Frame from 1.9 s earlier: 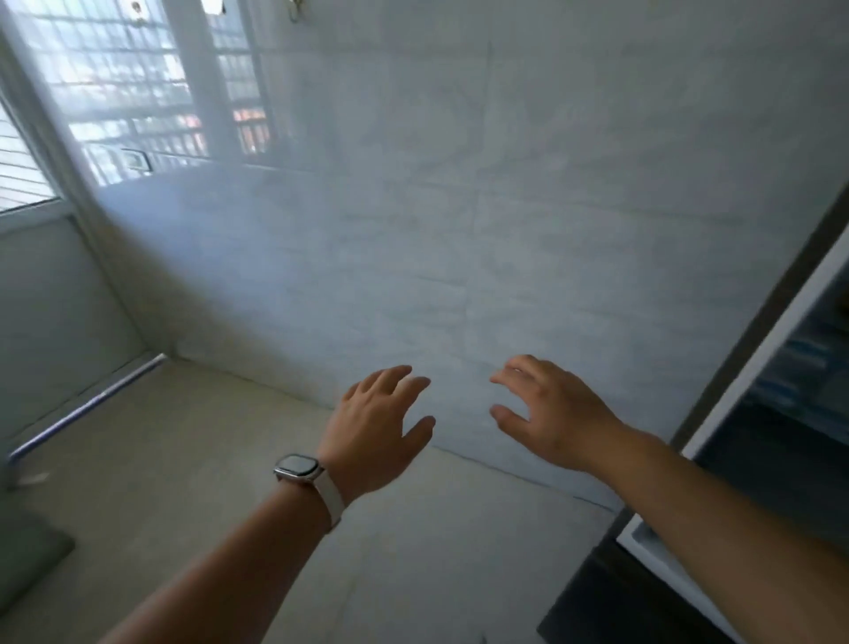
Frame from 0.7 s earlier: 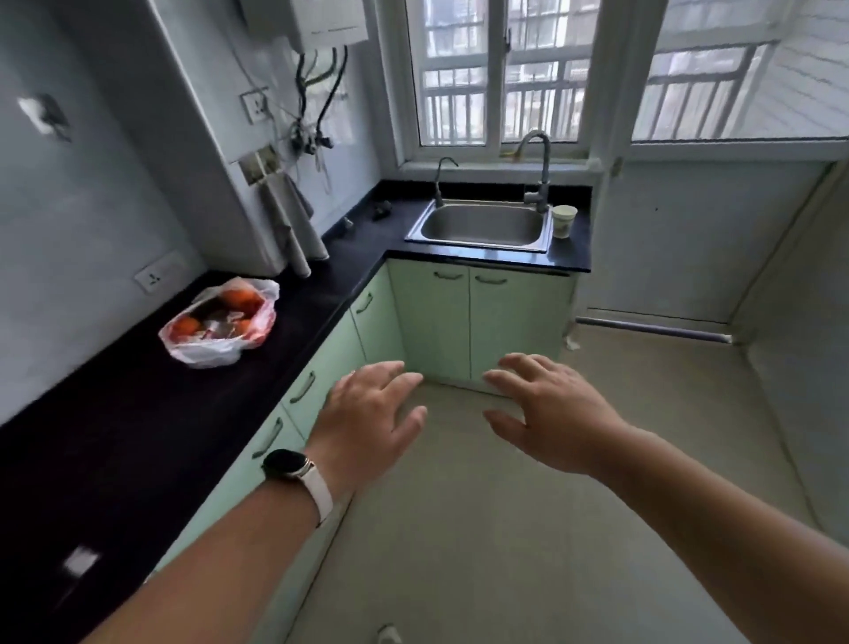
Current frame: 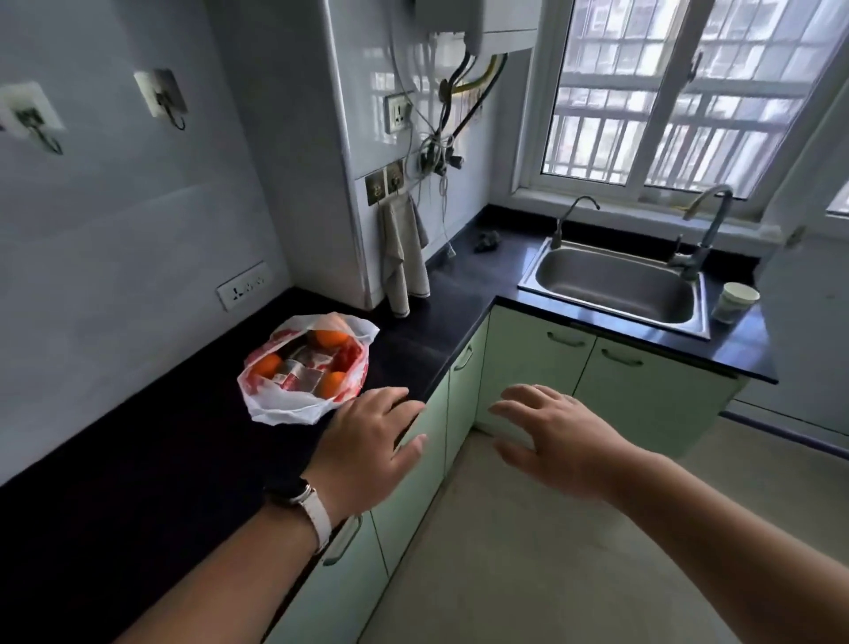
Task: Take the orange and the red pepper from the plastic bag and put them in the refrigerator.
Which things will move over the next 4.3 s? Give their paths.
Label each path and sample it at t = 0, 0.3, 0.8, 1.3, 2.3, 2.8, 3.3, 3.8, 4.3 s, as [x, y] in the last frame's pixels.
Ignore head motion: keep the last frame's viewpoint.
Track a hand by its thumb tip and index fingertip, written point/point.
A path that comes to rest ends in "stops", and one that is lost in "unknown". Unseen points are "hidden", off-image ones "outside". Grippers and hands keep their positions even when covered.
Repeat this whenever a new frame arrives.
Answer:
orange: [332, 384] [332, 384] [332, 384] [332, 384] [335, 375] [343, 379] [346, 380] [319, 358] [292, 344]
red bell pepper: [346, 359] [346, 359] [346, 359] [346, 359] [344, 359] [346, 365] [348, 355] [347, 342] [334, 340]
left hand: [421, 435]/[417, 409] [402, 384]/[395, 367] [400, 323]/[381, 319] [340, 347]/[316, 350] [340, 369]/[329, 364] [355, 370]/[337, 371] [359, 377]/[339, 360] [340, 353]/[304, 339] [314, 342]/[278, 325]
right hand: [496, 438]/[483, 402] [454, 372]/[446, 349] [450, 296]/[429, 294] [395, 316]/[373, 309] [338, 351]/[331, 339] [342, 363]/[332, 339] [343, 352]/[339, 329] [347, 334]/[341, 313] [331, 350]/[321, 328]

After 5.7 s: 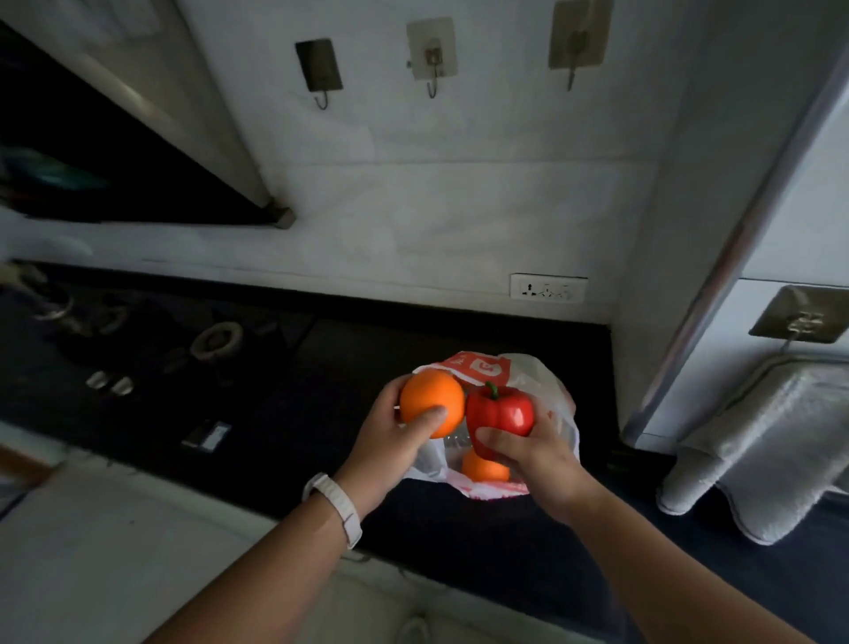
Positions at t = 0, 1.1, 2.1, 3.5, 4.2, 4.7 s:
orange: [431, 402] outside outside outside hidden hidden
red bell pepper: [500, 418] outside outside outside outside hidden
left hand: [447, 412]/[428, 377] outside outside outside unknown
right hand: [474, 440]/[494, 393] outside outside outside outside unknown

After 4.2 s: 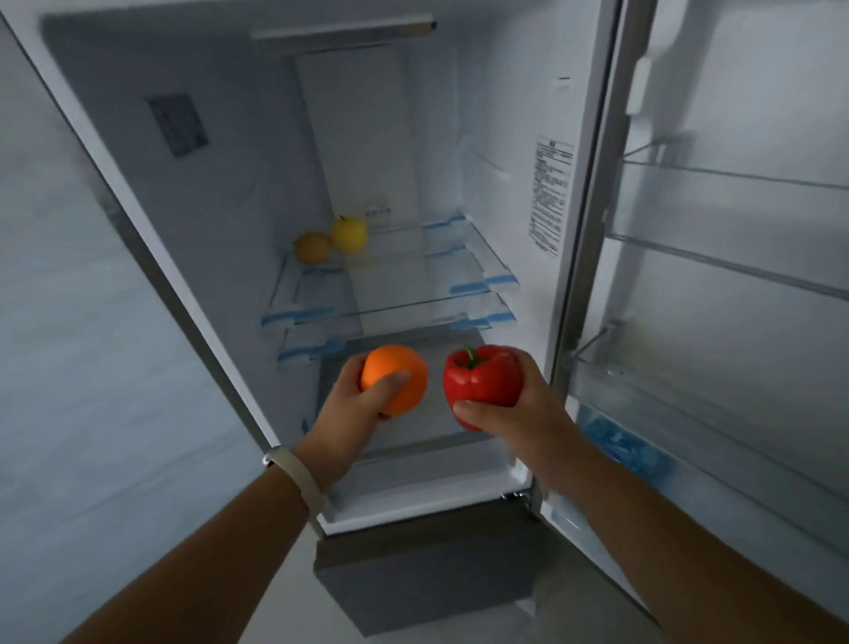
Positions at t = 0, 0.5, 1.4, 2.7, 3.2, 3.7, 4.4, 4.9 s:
orange: [394, 378] [321, 317] [332, 246] [347, 231] [359, 241] [358, 249] stops
red bell pepper: [483, 382] [388, 298] [396, 224] [391, 230] stops
left hand: [405, 374]/[393, 355] [327, 300]/[313, 294] [332, 224]/[317, 218] [349, 212]/[334, 219] [366, 233]/[344, 230] [365, 255]/[351, 254] [348, 261]/[339, 249] [343, 293]/[338, 282]
right hand: [455, 412]/[482, 354] [363, 312]/[388, 266] [370, 232]/[394, 210] [391, 215]/[402, 200] [372, 233]/[365, 227] [367, 255]/[368, 236] [376, 251]/[381, 237] [387, 276]/[394, 256]

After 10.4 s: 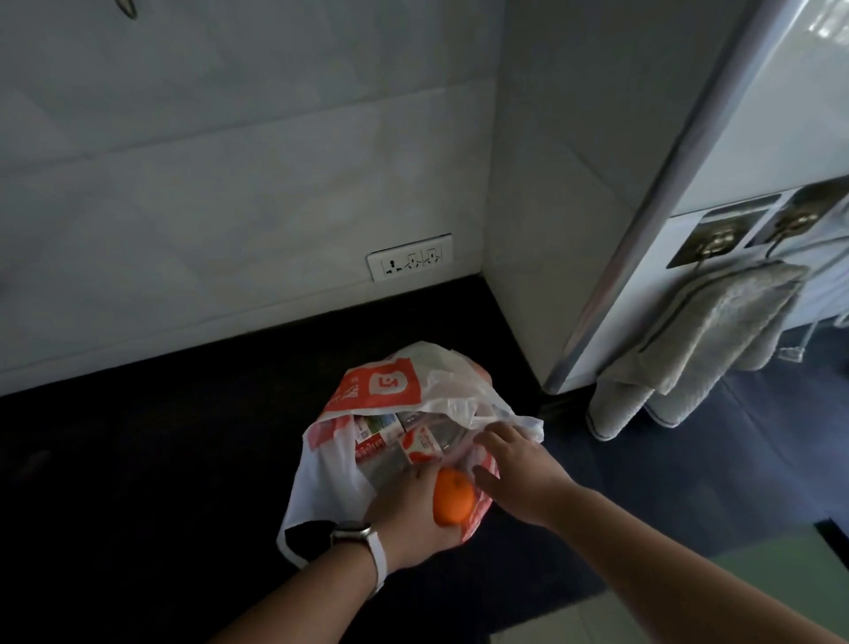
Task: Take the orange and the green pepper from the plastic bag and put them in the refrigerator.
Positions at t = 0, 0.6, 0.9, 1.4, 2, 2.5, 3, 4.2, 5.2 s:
orange: [452, 497] [376, 444] [356, 434] [328, 403] [327, 401] [334, 393] [309, 416] [65, 514] hidden
green bell pepper: hidden hidden [391, 374] [399, 355] [391, 363] [381, 376] [351, 399] [84, 515] outside
white plastic bag with red print: [405, 445] [412, 456] [410, 445] [398, 417] [396, 418] [392, 423] [372, 441] stops
left hand: [473, 527]/[457, 456] [405, 468]/[377, 422] [386, 457]/[358, 399] [356, 418]/[333, 372] [350, 420]/[322, 373] [352, 416]/[320, 361] [334, 445]/[301, 384] [83, 557]/[11, 492] unknown
right hand: [471, 467]/[469, 434] [404, 432]/[394, 406] [395, 387]/[391, 355] [408, 365]/[406, 349] [402, 377]/[391, 350] [384, 395]/[386, 336] [366, 444]/[381, 349] [129, 536]/[154, 437] outside

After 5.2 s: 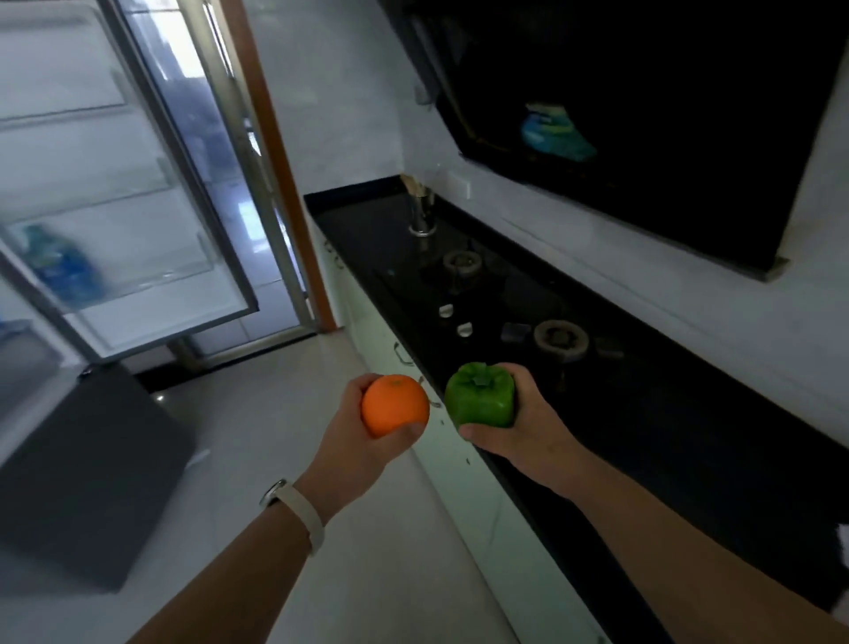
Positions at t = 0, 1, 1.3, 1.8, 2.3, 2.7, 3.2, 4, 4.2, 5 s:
orange: [395, 408] [77, 333] [52, 294] outside outside outside outside outside outside outside
green bell pepper: [480, 397] [141, 305] [118, 270] [49, 236] outside outside outside outside outside outside
left hand: [418, 424]/[384, 377] [100, 340]/[63, 317] [79, 302]/[42, 282] [5, 273]/outside outside outside outside outside outside outside
right hand: [460, 431]/[484, 371] [128, 330]/[141, 289] [108, 289]/[117, 256] [44, 249]/[45, 229] outside outside outside outside outside outside

